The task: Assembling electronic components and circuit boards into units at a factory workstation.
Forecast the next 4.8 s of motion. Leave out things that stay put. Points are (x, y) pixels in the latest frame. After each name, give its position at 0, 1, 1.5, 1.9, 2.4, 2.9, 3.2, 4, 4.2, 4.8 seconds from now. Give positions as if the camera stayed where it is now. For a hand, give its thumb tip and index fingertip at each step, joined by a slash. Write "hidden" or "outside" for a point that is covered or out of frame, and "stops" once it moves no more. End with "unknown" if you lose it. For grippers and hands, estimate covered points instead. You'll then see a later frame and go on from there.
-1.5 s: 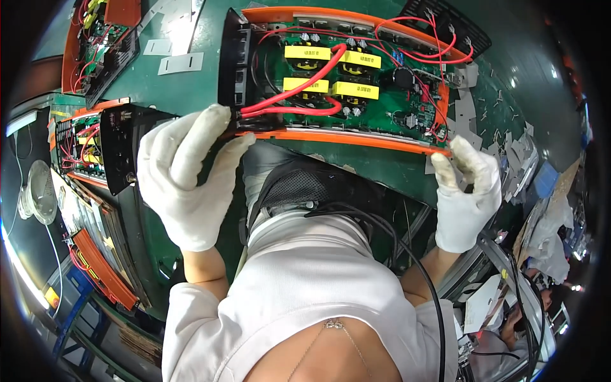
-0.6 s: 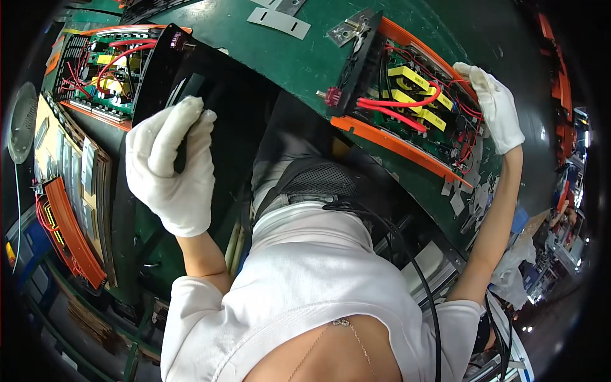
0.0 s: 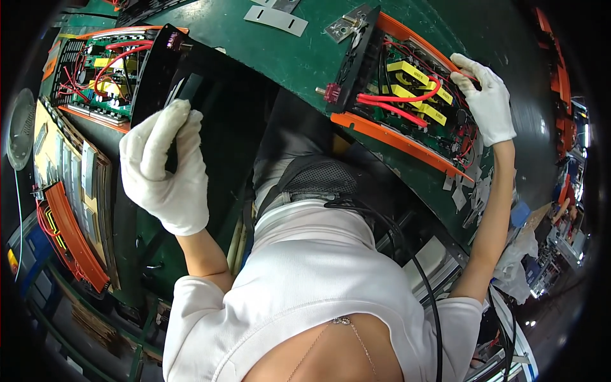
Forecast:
orange inverter unit with loose end panel: (409, 100) (430, 102) (429, 105) (430, 107) (430, 109) (430, 108) (422, 111) (403, 99) stops
left hand: (190, 119)/(184, 106) (175, 108)/(159, 106) (387, 122)/(385, 108) (378, 117)/(382, 107) (382, 122)/(385, 110) (379, 121)/(386, 108) (374, 124)/(371, 101) (365, 176)/(362, 164) (363, 182)/(370, 166) (347, 113)/(351, 102)
right hand: (457, 77)/(457, 61) (457, 73)/(461, 62) (461, 82)/(464, 73) (459, 85)/(463, 75) (460, 83)/(464, 81) (456, 84)/(458, 73) (460, 89)/(458, 68) (430, 216)/(429, 215) (428, 219)/(428, 217) (407, 169)/(429, 153)

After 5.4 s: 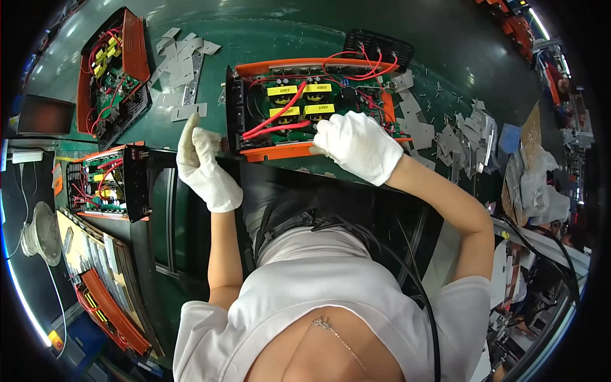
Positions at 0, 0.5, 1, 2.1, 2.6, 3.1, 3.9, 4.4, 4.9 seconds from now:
orange inverter unit with loose end panel: (310, 108) (285, 52) (301, 9) outside outside outside hidden hidden hidden
orange inverter unit with red wires: (105, 313) (105, 313) (105, 313) (105, 313) (105, 313) (105, 313) (105, 313) (113, 324) (118, 327)
shiny two-hole metal plate: (220, 91) (220, 91) (220, 91) (220, 91) (220, 91) (279, 10) (236, 63) stops
left hand: (199, 130)/(193, 115) (212, 131)/(199, 121) (219, 139)/(207, 126) (227, 142)/(217, 129) (224, 147)/(216, 135) (229, 130)/(220, 118) (116, 278)/(106, 276) (150, 345)/(144, 336) (132, 328)/(126, 322)
right hand: (317, 149)/(331, 143) (294, 89)/(306, 79) (317, 36)/(333, 25) outside outside (308, 22)/(298, 8) (203, 25)/(203, 9) (109, 297)/(94, 305) (122, 304)/(111, 310)

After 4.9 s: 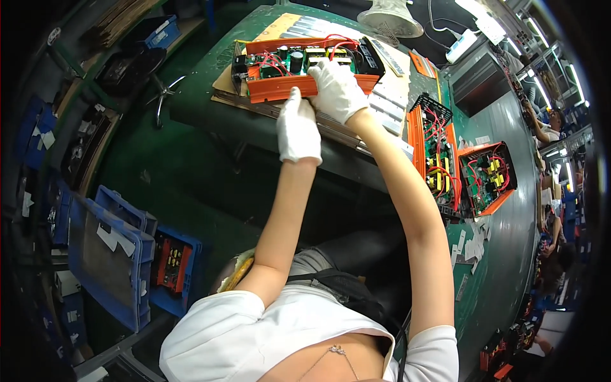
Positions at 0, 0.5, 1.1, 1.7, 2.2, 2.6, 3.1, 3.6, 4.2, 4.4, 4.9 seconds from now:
orange inverter unit with red wires: (305, 69) (320, 60) (427, 96) (454, 332) (425, 326) stops
left hand: (297, 89)/(308, 87) (294, 52)/(289, 54) (413, 52)/(407, 51) (469, 308)/(465, 304) (423, 284)/(412, 298) (405, 286)/(393, 298) (389, 331)/(385, 325) (412, 356)/(396, 342) (406, 361)/(395, 351) stops
right hand: (323, 93)/(323, 73) (319, 85)/(320, 62) (455, 106)/(457, 97) (437, 334)/(459, 327) (411, 324)/(426, 314) (397, 353)/(409, 349) outside outside outside outside outside

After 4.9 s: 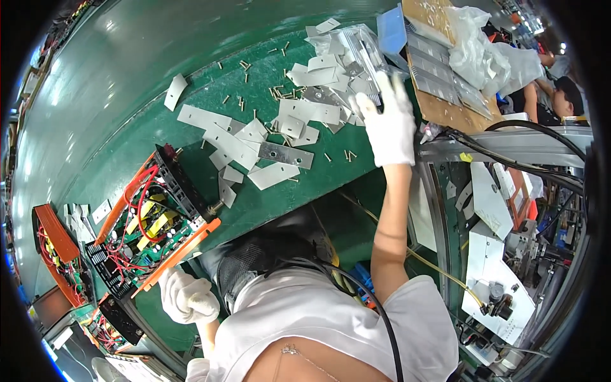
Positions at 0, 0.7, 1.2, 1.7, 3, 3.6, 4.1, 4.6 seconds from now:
shiny two-hole metal plate: hidden (366, 56) (379, 62) (369, 62) (209, 249) (212, 253) (212, 250) (260, 216)
grey insulating pad: hidden hidden hidden hidden hidden hidden (344, 47) (277, 170)
left hand: (191, 287)/(202, 292) (191, 284)/(202, 288) (198, 282)/(202, 287) (191, 280)/(193, 276) (185, 248)/(199, 256) (184, 249)/(200, 258) (184, 246)/(199, 257) (228, 220)/(256, 220)
right hand: (364, 100)/(380, 79) (370, 73)/(381, 68) (386, 71)/(383, 69) (380, 83)/(376, 75) (333, 62)/(330, 47) (333, 63)/(333, 51) (344, 51)/(341, 47) (269, 161)/(300, 151)

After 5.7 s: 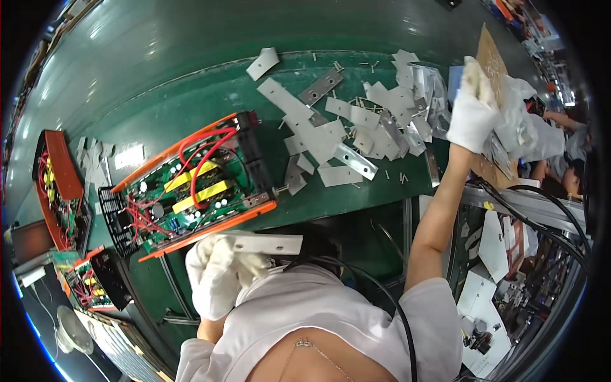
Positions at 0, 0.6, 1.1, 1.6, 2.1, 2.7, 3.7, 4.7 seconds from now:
shiny two-hole metal plate: (263, 244) (257, 239) (290, 215) (274, 239) (310, 219) (302, 212) (301, 253) (291, 288)
bunch of grey insulating pads: (405, 70) (404, 66) (398, 77) (391, 100) (391, 100) hidden hidden hidden
grey insulating pad: hidden hidden hidden hidden hidden hidden (303, 253) (291, 288)
left hand: (222, 242)/(238, 244) (211, 241)/(224, 244) (243, 225)/(266, 215) (233, 240)/(252, 244) (266, 217)/(283, 220) (267, 221)/(273, 211) (263, 254)/(284, 255) (265, 292)/(266, 262)
right hand: (464, 68)/(467, 60) (404, 51)/(407, 47) (421, 62)/(411, 51) (422, 132)/(438, 118) (433, 113)/(436, 100) (420, 123)/(429, 116) (321, 258)/(313, 240) (302, 292)/(287, 266)

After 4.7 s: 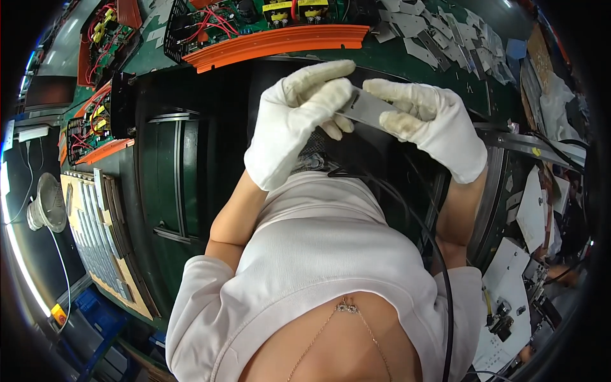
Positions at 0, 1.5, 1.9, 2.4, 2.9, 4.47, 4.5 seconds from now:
shiny two-hole metal plate: (368, 109) (362, 106) (362, 109) (365, 112) (370, 118) (439, 148) (440, 149)
grey insulating pad: (368, 109) (362, 106) (362, 109) (365, 112) (370, 118) (439, 148) (440, 149)
left hand: (345, 85)/(347, 71) (324, 87)/(331, 72) (320, 92)/(330, 74) (326, 96)/(333, 81) (335, 101)/(341, 85) (430, 123)/(431, 119) (431, 125)/(433, 117)
right hand: (381, 117)/(367, 87) (368, 128)/(379, 89) (370, 132)/(381, 93) (371, 137)/(385, 100) (355, 141)/(364, 95) (457, 159)/(449, 155) (457, 160)/(449, 155)

